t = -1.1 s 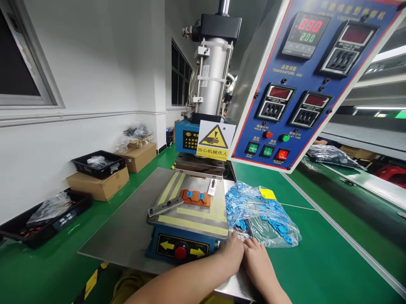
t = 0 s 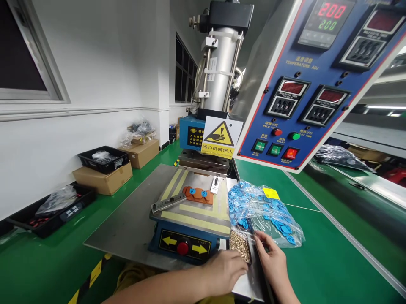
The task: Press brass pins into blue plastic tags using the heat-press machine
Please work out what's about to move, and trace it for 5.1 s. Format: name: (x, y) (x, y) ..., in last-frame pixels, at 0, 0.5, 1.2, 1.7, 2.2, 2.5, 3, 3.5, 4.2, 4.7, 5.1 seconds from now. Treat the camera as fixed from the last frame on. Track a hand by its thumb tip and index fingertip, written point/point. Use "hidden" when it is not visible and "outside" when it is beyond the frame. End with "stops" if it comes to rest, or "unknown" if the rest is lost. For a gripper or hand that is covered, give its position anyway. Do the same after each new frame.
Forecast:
left hand: (244, 271)/(246, 270) (183, 216)/(188, 217) (187, 191)/(188, 193) (193, 188)/(194, 190) (191, 187)/(195, 191) (188, 191)/(194, 194) (188, 188)/(195, 187) (232, 263)/(232, 262) (240, 248)/(246, 247) (240, 246)/(245, 246) (247, 265)/(247, 268)
right hand: (256, 238)/(254, 234) (209, 195)/(207, 197) (206, 193)/(200, 192) (206, 195)/(200, 191) (206, 196)/(200, 192) (206, 197)/(200, 193) (208, 196)/(203, 191) (237, 212)/(234, 207) (247, 247)/(244, 254) (245, 246)/(243, 252) (244, 247)/(241, 251)

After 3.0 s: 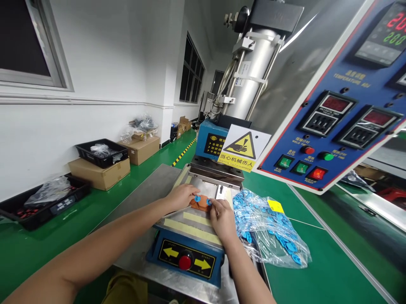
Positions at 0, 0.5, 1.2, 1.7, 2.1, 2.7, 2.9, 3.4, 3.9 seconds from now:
small brass pin: hidden hidden hidden hidden hidden (245, 260) (241, 253) (231, 246) (226, 253)
left hand: (193, 195)/(200, 195) (240, 286)/(240, 284) (243, 265)/(249, 264) (245, 264)/(249, 263) (255, 289)/(255, 293) (247, 263)/(241, 263) (243, 256)/(236, 255) (235, 251)/(225, 249) (229, 255)/(223, 254)
right hand: (215, 207)/(208, 200) (245, 227)/(241, 220) (252, 265)/(247, 271) (249, 264)/(246, 269) (248, 265)/(245, 269) (244, 261)/(241, 267) (244, 261)/(241, 268) (242, 258)/(240, 264) (247, 252)/(244, 256)

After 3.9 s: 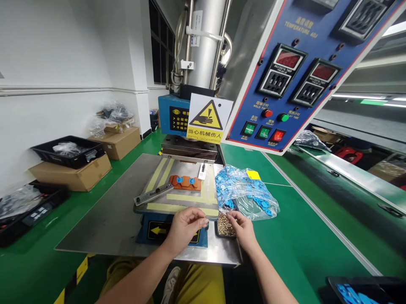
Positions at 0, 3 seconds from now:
left hand: (209, 220)/(205, 220) (174, 178)/(179, 180)
right hand: (228, 215)/(226, 219) (198, 178)/(192, 176)

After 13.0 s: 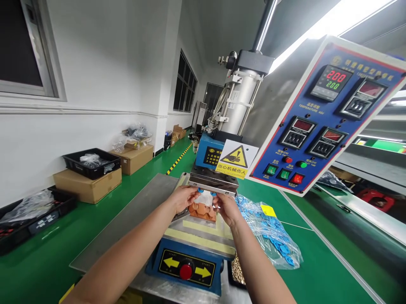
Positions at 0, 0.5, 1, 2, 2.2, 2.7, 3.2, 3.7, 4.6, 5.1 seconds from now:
blue plastic tag: (214, 195) (212, 197) (213, 211) hidden hidden hidden hidden hidden hidden hidden
right hand: (215, 191)/(215, 198) (213, 193)/(214, 199) (214, 206)/(218, 216) outside outside/(302, 300) (291, 264)/(287, 264) (292, 265)/(288, 263) (296, 261)/(290, 259) (292, 259)/(289, 260) (291, 261)/(290, 262)

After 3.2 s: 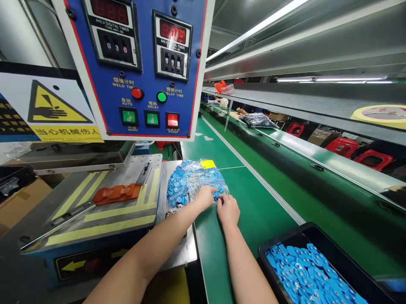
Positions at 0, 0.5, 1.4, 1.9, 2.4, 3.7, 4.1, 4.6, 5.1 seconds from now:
blue plastic tag: hidden hidden hidden hidden (187, 245) (103, 190) (108, 189) stops
left hand: (211, 193)/(217, 190) (204, 205)/(206, 205) (210, 214)/(209, 209) (214, 218)/(215, 210) (192, 255)/(189, 241) (102, 195)/(107, 185) (106, 207)/(115, 187) (113, 227)/(124, 208) unknown
right hand: (221, 199)/(219, 199) (221, 196)/(218, 196) (217, 196)/(218, 196) (217, 198)/(220, 198) (216, 198)/(219, 197) (124, 187)/(115, 182) (122, 194)/(112, 188) (160, 201)/(156, 195) (179, 224)/(178, 228)

